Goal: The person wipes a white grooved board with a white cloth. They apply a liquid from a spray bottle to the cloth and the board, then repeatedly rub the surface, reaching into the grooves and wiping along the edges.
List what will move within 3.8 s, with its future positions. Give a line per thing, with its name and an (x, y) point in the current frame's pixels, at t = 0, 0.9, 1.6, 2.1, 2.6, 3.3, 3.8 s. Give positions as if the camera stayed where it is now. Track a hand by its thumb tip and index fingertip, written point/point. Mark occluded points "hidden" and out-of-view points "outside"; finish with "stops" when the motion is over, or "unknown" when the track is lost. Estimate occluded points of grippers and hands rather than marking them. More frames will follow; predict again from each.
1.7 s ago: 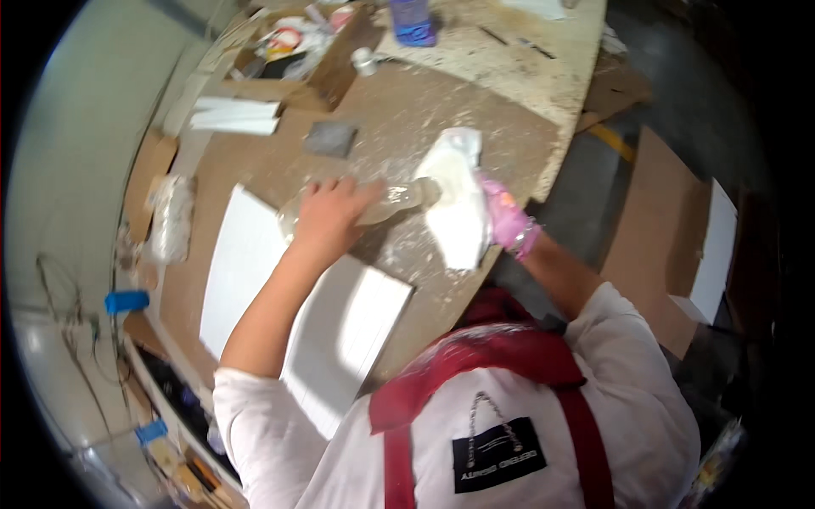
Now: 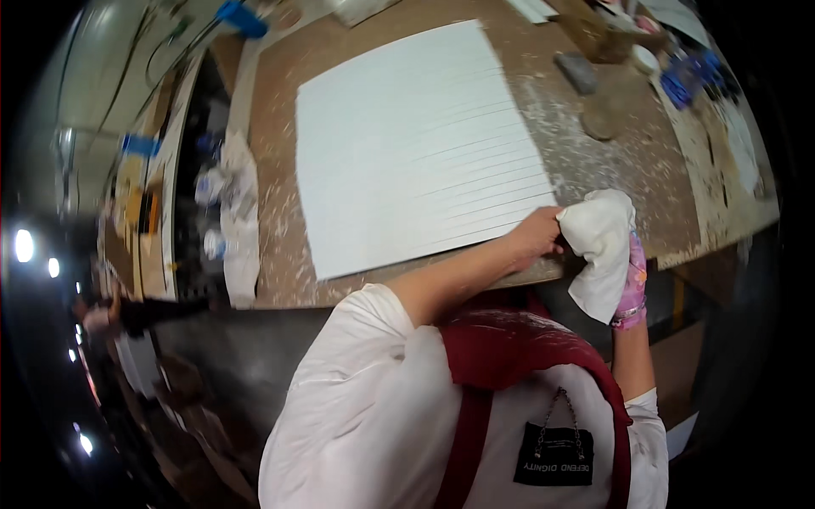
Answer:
white cloth: (599, 248) (423, 220) (336, 255) (382, 240) (331, 255) (333, 258) (510, 190)
left hand: (575, 221)/(582, 225) (369, 275)/(325, 239) (366, 270)/(332, 241) (368, 271)/(330, 243) (366, 269)/(330, 245) (357, 270)/(331, 243) (362, 271)/(325, 241)
right hand: (617, 239)/(609, 218) (421, 224)/(419, 221) (355, 279)/(346, 269) (391, 263)/(375, 254) (349, 282)/(345, 270) (357, 281)/(339, 275) (500, 220)/(486, 201)

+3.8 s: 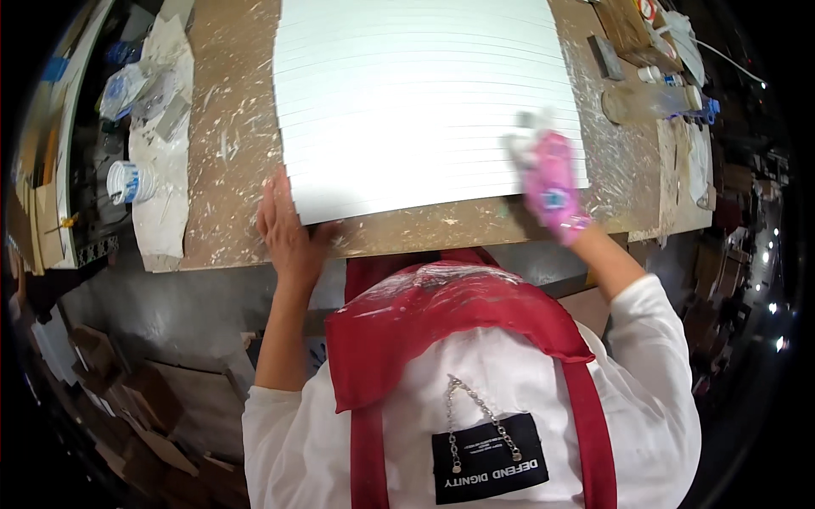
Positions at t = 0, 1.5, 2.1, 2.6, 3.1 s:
white cloth: (530, 140) (554, 142) (498, 124) (489, 50) (426, 52)
left hand: (332, 215)/(285, 175) (324, 216)/(299, 177) (337, 221)/(308, 177) (340, 225)/(290, 171) (348, 225)/(296, 173)
right hand: (510, 168)/(499, 145) (529, 159)/(525, 153) (485, 144)/(479, 127) (463, 63)/(456, 59) (422, 74)/(414, 70)

